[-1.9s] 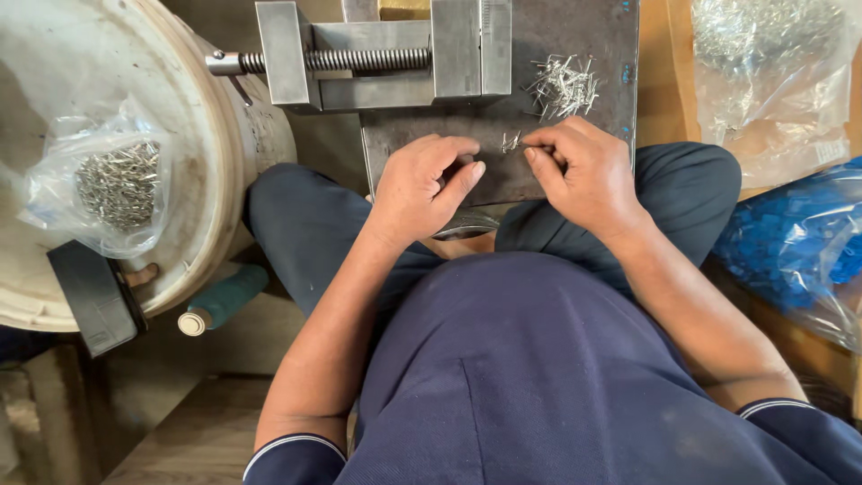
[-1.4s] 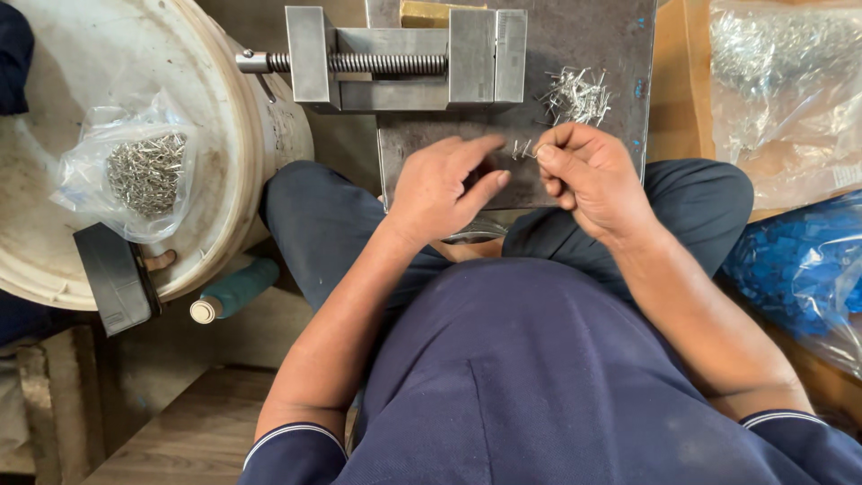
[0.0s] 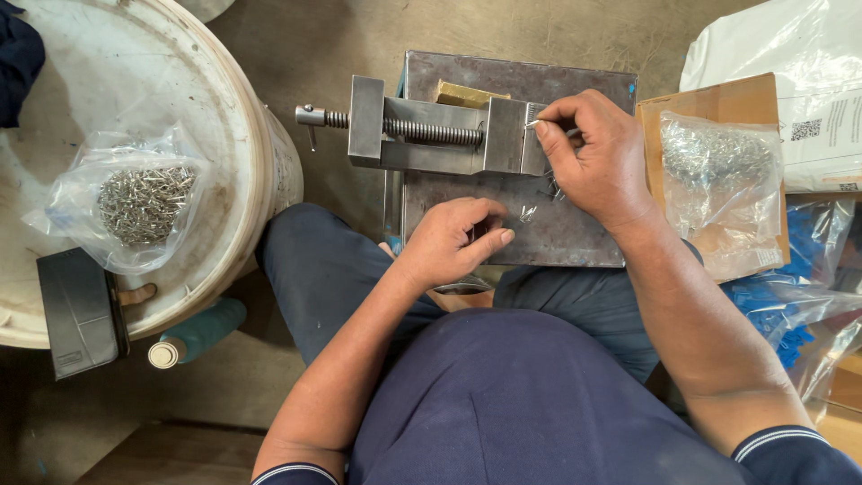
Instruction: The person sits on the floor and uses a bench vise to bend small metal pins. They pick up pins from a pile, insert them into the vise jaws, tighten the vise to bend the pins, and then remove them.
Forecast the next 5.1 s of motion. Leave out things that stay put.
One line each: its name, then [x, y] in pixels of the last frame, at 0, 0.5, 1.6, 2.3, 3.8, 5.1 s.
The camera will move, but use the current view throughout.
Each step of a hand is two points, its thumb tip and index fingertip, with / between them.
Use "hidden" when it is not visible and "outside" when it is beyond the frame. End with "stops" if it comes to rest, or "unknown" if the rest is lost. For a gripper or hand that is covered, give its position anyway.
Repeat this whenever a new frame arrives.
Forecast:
small bent metal pin: hidden hidden [513, 221] [532, 132] hidden hidden
small bent metal pin: hidden hidden hidden hidden [526, 218] [538, 138]
left hand: [508, 237]/[502, 218] [503, 231]/[498, 216] [509, 231]/[492, 233] [510, 240]/[505, 218] [506, 229]/[504, 211] [509, 240]/[503, 222]
right hand: [539, 122]/[547, 119] [552, 178]/[555, 172] [521, 222]/[522, 218] [543, 130]/[550, 128] [536, 216]/[537, 214] [551, 142]/[556, 141]

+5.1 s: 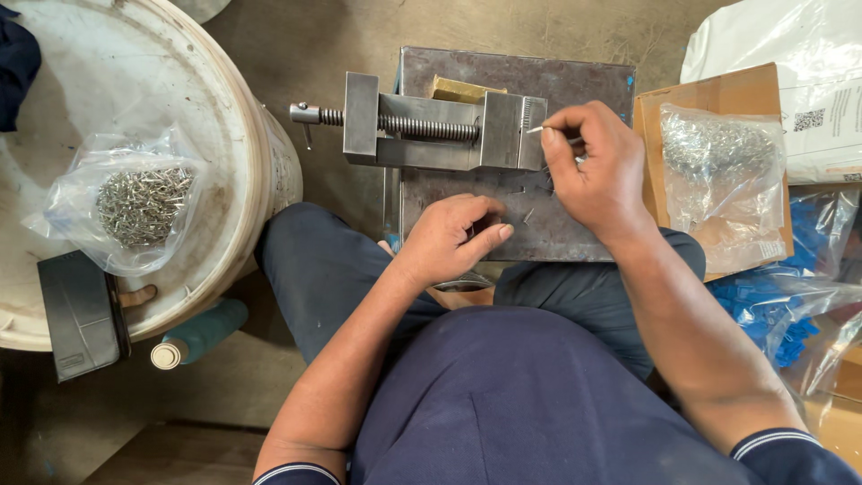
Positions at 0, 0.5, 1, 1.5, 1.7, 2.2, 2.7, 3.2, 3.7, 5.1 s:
small bent metal pin: [528, 214] [528, 214] [528, 214] [531, 220] [529, 219] [506, 216] [545, 162] [529, 129] [526, 127] hidden
small bent metal pin: [517, 190] [517, 190] [517, 190] [517, 190] [517, 190] [517, 190] [517, 190] [517, 190] [517, 190] [513, 210]
left hand: [508, 232]/[501, 215] [508, 233]/[502, 215] [487, 207]/[485, 201] [493, 212]/[487, 203] [493, 212]/[487, 203] [505, 227]/[497, 220] [505, 231]/[499, 217] [506, 234]/[500, 219] [508, 233]/[501, 218] [503, 227]/[500, 204]
right hand: [548, 133]/[553, 132] [539, 127]/[544, 123] [544, 197]/[546, 189] [531, 221]/[532, 216] [529, 222]/[531, 216] [521, 215]/[518, 215] [546, 166]/[552, 165] [540, 130]/[547, 127] [540, 129]/[545, 118] [513, 214]/[518, 215]

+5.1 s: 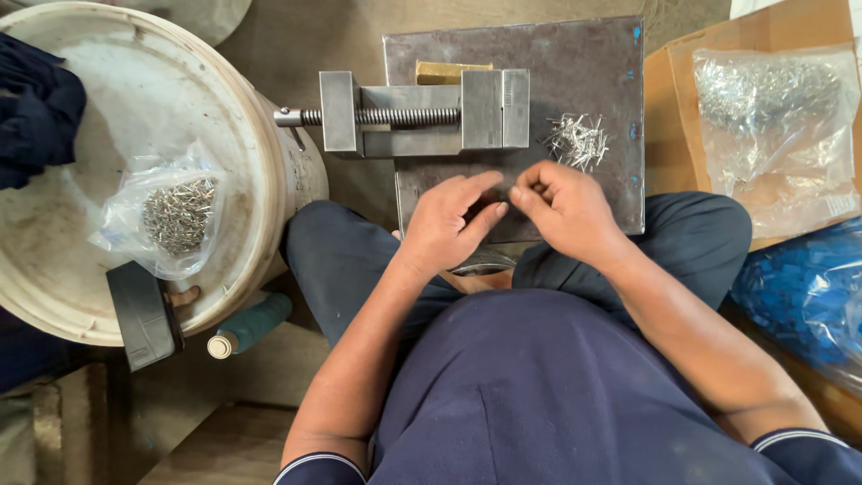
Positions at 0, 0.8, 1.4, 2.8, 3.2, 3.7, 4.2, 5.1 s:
small bent metal pin: [513, 189] [498, 193] [506, 123] hidden hidden hidden hidden hidden
small bent metal pin: hidden hidden hidden hidden hidden [540, 194] [512, 207] [512, 125]
left hand: [502, 209]/[497, 185] [497, 211]/[490, 210] [500, 214]/[490, 203] [507, 206]/[497, 192] [503, 208]/[492, 199] [507, 211]/[504, 185] [511, 217]/[499, 214] [509, 219]/[502, 201]
right hand: [516, 192]/[523, 193] [512, 190]/[519, 183] [518, 124]/[520, 116] [548, 171]/[543, 145] [570, 185]/[568, 171] [548, 201]/[550, 197] [521, 206]/[524, 201] [523, 123]/[525, 117]

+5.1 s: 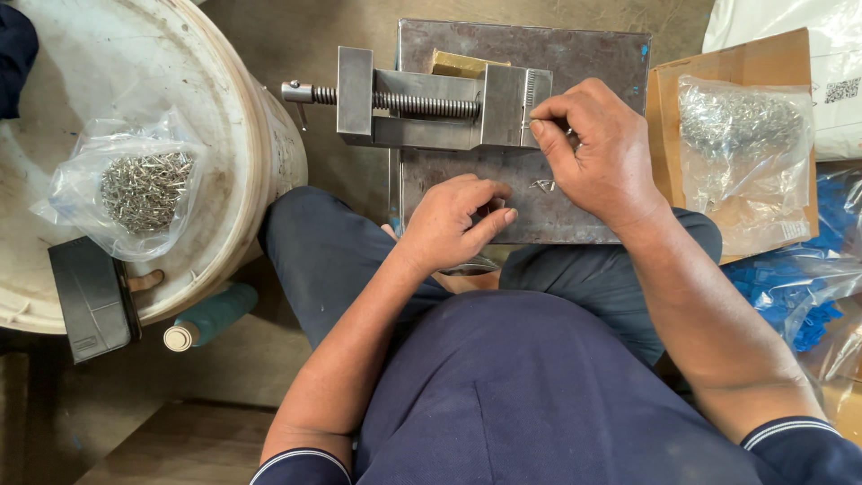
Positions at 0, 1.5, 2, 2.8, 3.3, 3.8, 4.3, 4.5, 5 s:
small bent metal pin: hidden [539, 200] [516, 204] [529, 128] [531, 128] hidden hidden hidden hidden
small bent metal pin: hidden hidden hidden hidden hidden hidden [540, 180] [536, 190] [514, 204]
right hand: [537, 121]/[540, 116] [546, 196]/[544, 199] [523, 207]/[524, 198] [540, 127]/[546, 120] [540, 129]/[545, 123] [564, 164]/[566, 157] [546, 183]/[549, 181] [547, 186]/[541, 188] [521, 207]/[522, 197]

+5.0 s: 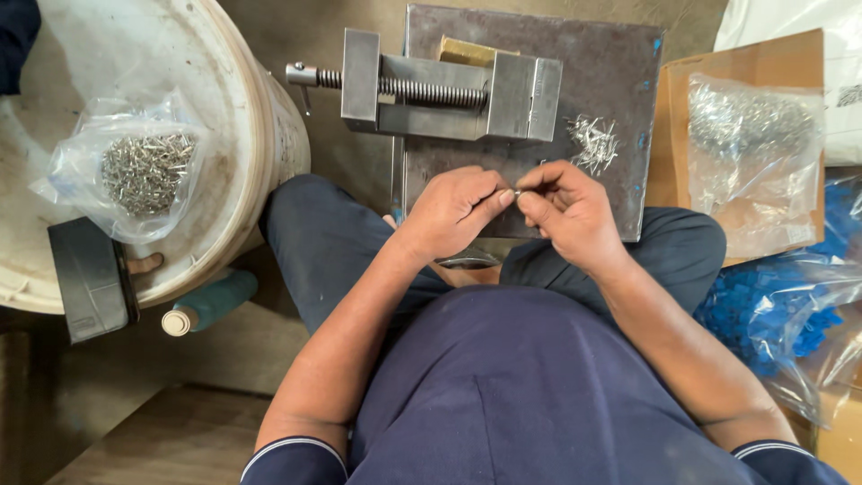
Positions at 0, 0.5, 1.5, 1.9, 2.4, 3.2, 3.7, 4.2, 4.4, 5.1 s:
small bent metal pin: [517, 193] [539, 119] hidden hidden hidden hidden hidden hidden hidden hidden
small bent metal pin: [540, 166] [540, 166] [540, 166] [540, 166] [534, 174] [547, 114] [532, 107] hidden hidden hidden
left hand: [511, 198]/[502, 198] [514, 211]/[507, 193] [513, 209]/[506, 192] [513, 207]/[506, 189] [515, 205]/[507, 190] [517, 207]/[512, 187] [517, 208]/[511, 189] [515, 202]/[511, 183] stops
right hand: [524, 197]/[525, 186] [555, 119]/[562, 114] [570, 140]/[574, 128] [547, 165]/[555, 157] [539, 168]/[549, 163] [557, 119]/[566, 113] [547, 110]/[548, 101] [573, 186]/[574, 176] [562, 193]/[563, 183] [545, 188]/[543, 192]

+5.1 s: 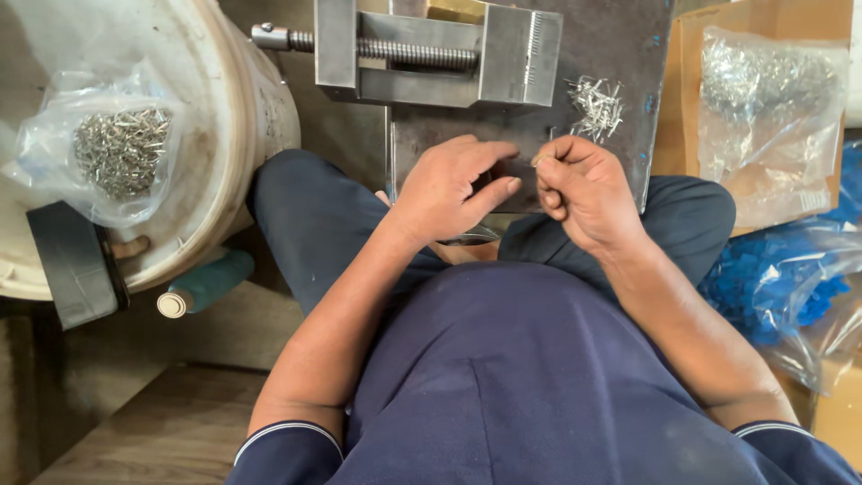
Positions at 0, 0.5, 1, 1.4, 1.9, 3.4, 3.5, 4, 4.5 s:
small bent metal pin: [536, 160] [511, 174] [538, 69] [535, 71] hidden hidden hidden hidden hidden
small bent metal pin: [551, 133] [551, 133] [551, 133] [551, 133] [551, 133] [515, 165] [541, 135] [534, 86] hidden
left hand: [512, 184]/[510, 157] [512, 184]/[494, 181] [512, 188]/[509, 165] stops
right hand: [542, 161]/[540, 165] [522, 173]/[523, 164] [548, 69]/[556, 62] [546, 72]/[549, 66] [582, 114]/[586, 104] [529, 160]/[532, 154] [545, 138]/[550, 133] [547, 90]/[551, 83] [613, 99]/[612, 88]

